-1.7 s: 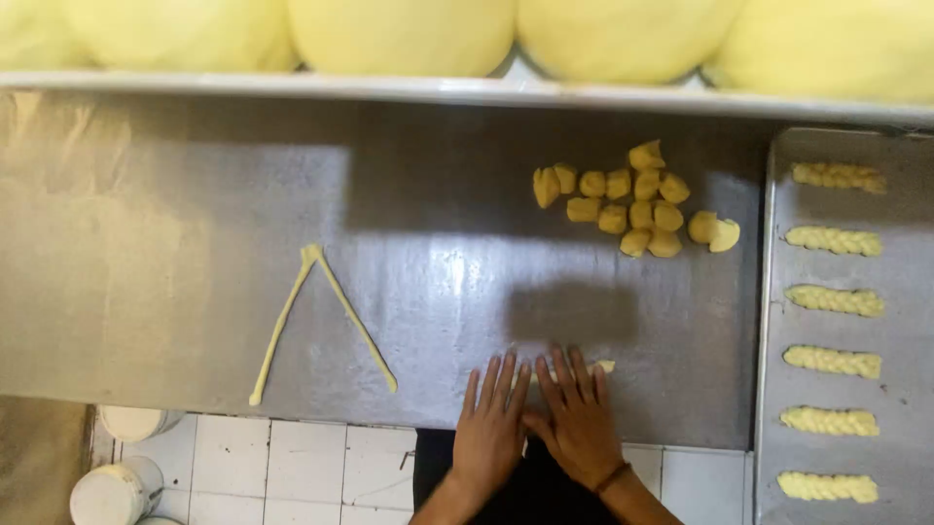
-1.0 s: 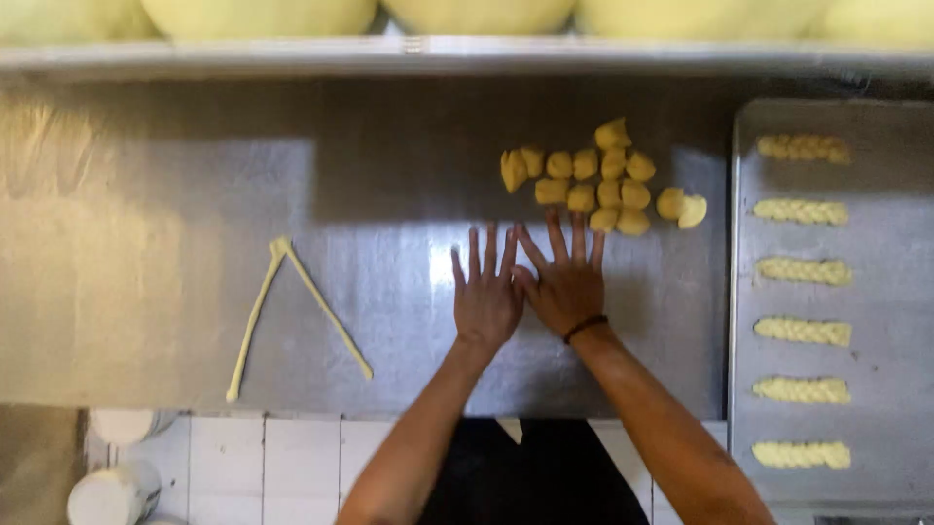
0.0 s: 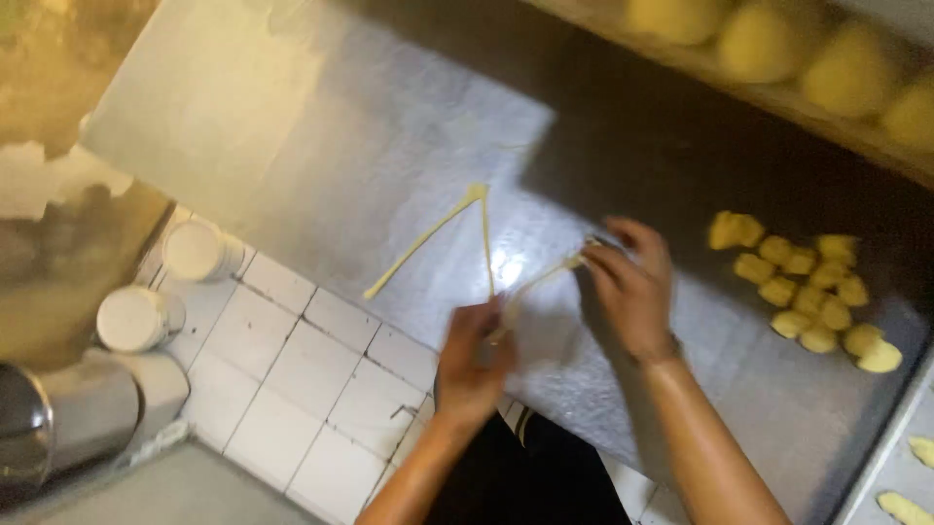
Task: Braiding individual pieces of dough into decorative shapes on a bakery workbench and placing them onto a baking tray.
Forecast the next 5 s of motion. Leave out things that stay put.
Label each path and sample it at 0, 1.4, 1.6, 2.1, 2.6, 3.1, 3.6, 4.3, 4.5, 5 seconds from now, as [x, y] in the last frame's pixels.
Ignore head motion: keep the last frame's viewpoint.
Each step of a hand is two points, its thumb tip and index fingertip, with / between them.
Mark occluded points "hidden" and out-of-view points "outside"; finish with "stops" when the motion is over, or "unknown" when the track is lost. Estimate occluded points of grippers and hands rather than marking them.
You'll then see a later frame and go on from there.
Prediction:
yellow dough piece: [537, 280] [453, 264] stops
yellow dough piece: [724, 230] [629, 374] [629, 377] [627, 415] [615, 384] [649, 344] [615, 412] [597, 333] [542, 300] [535, 303]
yellow dough piece: [747, 230] [611, 356] [613, 355] [542, 209] [539, 213] stops
left hand: [506, 337]/[499, 299] [490, 364]/[487, 332] [585, 381]/[616, 338] [570, 249]/[566, 204] [549, 294]/[549, 266] [577, 332]/[592, 323] [602, 442]/[613, 389] [541, 370]/[554, 322] [494, 372]/[492, 340] [471, 399]/[459, 370]
right hand: [590, 261]/[589, 249] [641, 385]/[649, 346] [617, 394]/[657, 352] [598, 446]/[638, 407] [573, 365]/[602, 324] [709, 390]/[707, 374] [606, 443]/[633, 394] [662, 320]/[656, 308] [584, 261]/[580, 254] [549, 213]/[561, 157]

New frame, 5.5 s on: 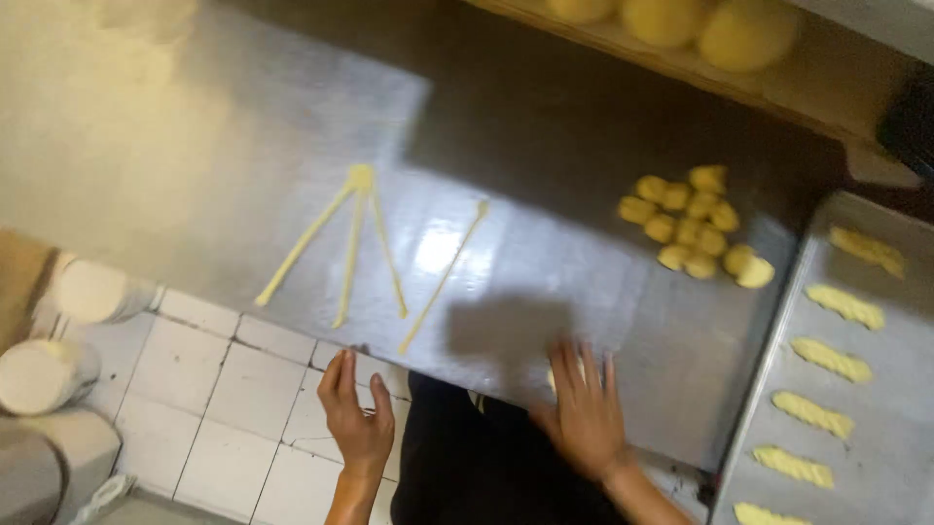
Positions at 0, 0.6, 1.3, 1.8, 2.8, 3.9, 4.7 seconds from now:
yellow dough piece: [560, 379] [559, 288] [569, 342] [577, 318] [497, 291] [508, 292] [508, 292]
yellow dough piece: [635, 210] [635, 210] [635, 210] [635, 210] [635, 210] [617, 424] [645, 324]
left hand: [374, 375]/[348, 352] [525, 335]/[533, 296] [570, 343]/[575, 293] [554, 293]/[555, 258] [502, 413]/[514, 388] [517, 397]/[523, 368] [620, 324]/[655, 286]
right hand: [532, 406]/[555, 345] [556, 219]/[592, 180] [564, 333]/[584, 290] [595, 306]/[604, 271] [513, 204]/[496, 198] [573, 447]/[616, 399] [657, 336]/[700, 280]

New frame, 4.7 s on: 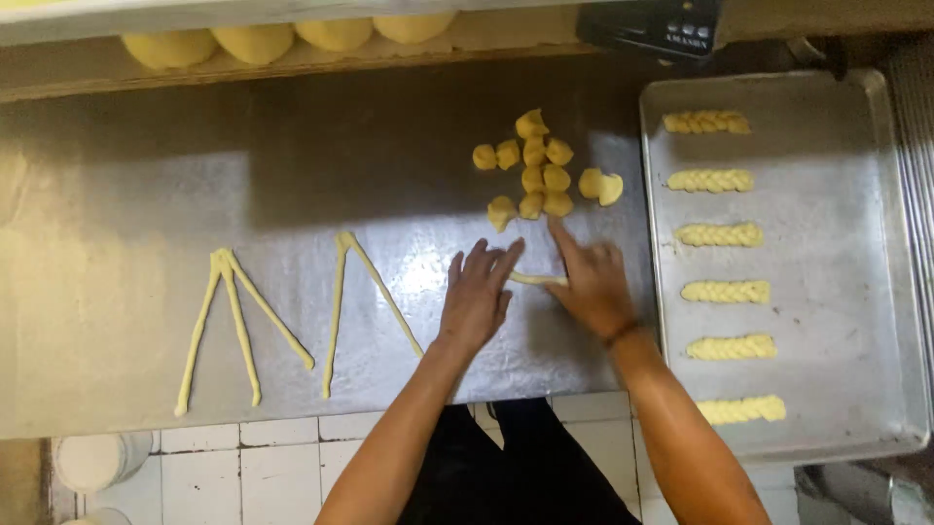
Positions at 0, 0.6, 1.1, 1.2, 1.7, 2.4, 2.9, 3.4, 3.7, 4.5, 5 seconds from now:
yellow dough piece: [537, 280] [548, 353] [545, 303] [529, 302] [355, 323] [364, 324] stops
yellow dough piece: [502, 213] [502, 213] [502, 213] [502, 213] [502, 213] [521, 304] [542, 362] [541, 290] [556, 319] [530, 301] [457, 315]
left hand: [504, 291]/[514, 246] [542, 386]/[529, 330] [484, 308]/[486, 274] [468, 331]/[474, 289] [375, 397]/[354, 375] [395, 382]/[380, 353] [423, 363]/[408, 335] [500, 298]/[506, 279] [521, 302]/[510, 272] [465, 321]/[464, 289] [447, 416]/[438, 386]
right hand: [545, 287]/[553, 221] [533, 384]/[548, 334] [611, 309]/[607, 292] [586, 293]/[582, 285] [352, 274]/[337, 267] [524, 320]/[527, 278] [500, 341]/[525, 297] [586, 303]/[575, 280] [557, 327]/[568, 293] [587, 281]/[587, 275] [490, 274]/[463, 257]

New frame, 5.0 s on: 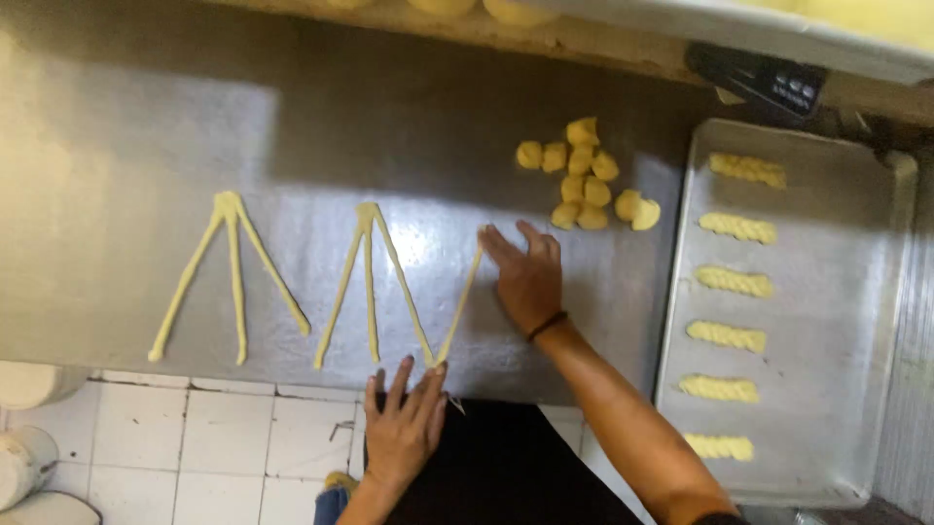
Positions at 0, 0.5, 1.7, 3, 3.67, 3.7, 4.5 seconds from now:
yellow dough piece: [563, 214] [556, 330] [560, 345] [568, 311] [517, 301] [516, 303] [527, 329]
yellow dough piece: [593, 217] [593, 217] [593, 217] [593, 217] [593, 217] [593, 217] [591, 290]
left hand: [440, 397]/[438, 366] [460, 368]/[456, 335] [474, 331]/[469, 297] [571, 298]/[572, 254] [539, 393]/[547, 356] [536, 392]/[545, 356] [511, 418]/[524, 389]
right hand: [511, 261]/[488, 238] [564, 346]/[568, 313] [497, 347]/[538, 298] [571, 288]/[581, 253] [500, 236]/[495, 232] [494, 238]/[490, 234] [595, 294]/[601, 270]

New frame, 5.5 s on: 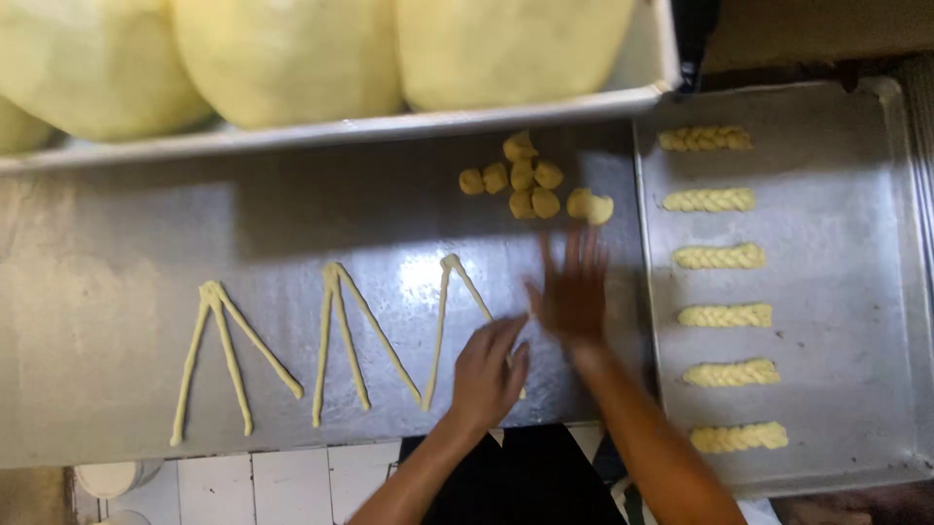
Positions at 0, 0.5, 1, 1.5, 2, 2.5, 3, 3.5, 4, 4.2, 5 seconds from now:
joined dough strands for a braid: [228, 351] [228, 351] [228, 351] [228, 351] [228, 351] [228, 351] [226, 348] [208, 316] stops
yellow dough piece: [572, 299] [555, 294] [548, 304] [555, 294] [479, 334] [480, 341] stops
left hand: [524, 349]/[521, 318] [505, 297]/[511, 288] [547, 308]/[528, 261] [499, 298]/[486, 258] [498, 421]/[486, 421] [485, 459]/[480, 434] [166, 428]/[142, 423] [110, 369]/[88, 354] [139, 349]/[132, 340] [143, 343]/[130, 329] [153, 352]/[139, 345]
right hand: [522, 276]/[549, 229] [607, 304]/[604, 288] [539, 297]/[555, 253] [597, 312]/[609, 281] [485, 268]/[475, 262] [465, 258]/[455, 255] [277, 393]/[286, 388] [256, 390]/[275, 386] [149, 375]/[162, 350] [240, 337]/[234, 300] [230, 350]/[225, 324]

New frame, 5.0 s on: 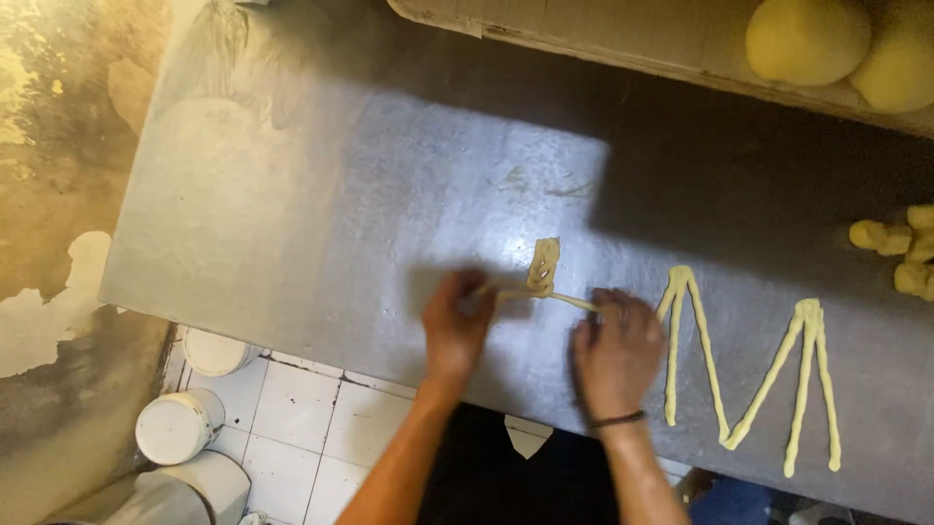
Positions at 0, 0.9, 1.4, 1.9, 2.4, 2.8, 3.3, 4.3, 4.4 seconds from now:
joined dough strands for a braid: [543, 274] [542, 282] [540, 285] [536, 286] [543, 284] [545, 276] [565, 275] [927, 334] outside
yellow dough piece: [709, 359] [709, 359] [709, 359] [709, 359] [709, 359] [714, 317] [740, 342] hidden hidden
left hand: [493, 292]/[482, 279] [564, 374]/[565, 339] [540, 337]/[534, 331] [514, 335]/[509, 330] [536, 353]/[542, 327] [541, 319]/[533, 326] [540, 314]/[528, 329] [886, 335]/[898, 303] outside
right hand: [576, 319]/[588, 292] [572, 321]/[575, 312] [564, 329]/[571, 317] [539, 355]/[528, 326] [621, 366]/[605, 349] [670, 355]/[662, 333] [657, 312]/[657, 287] outside outside

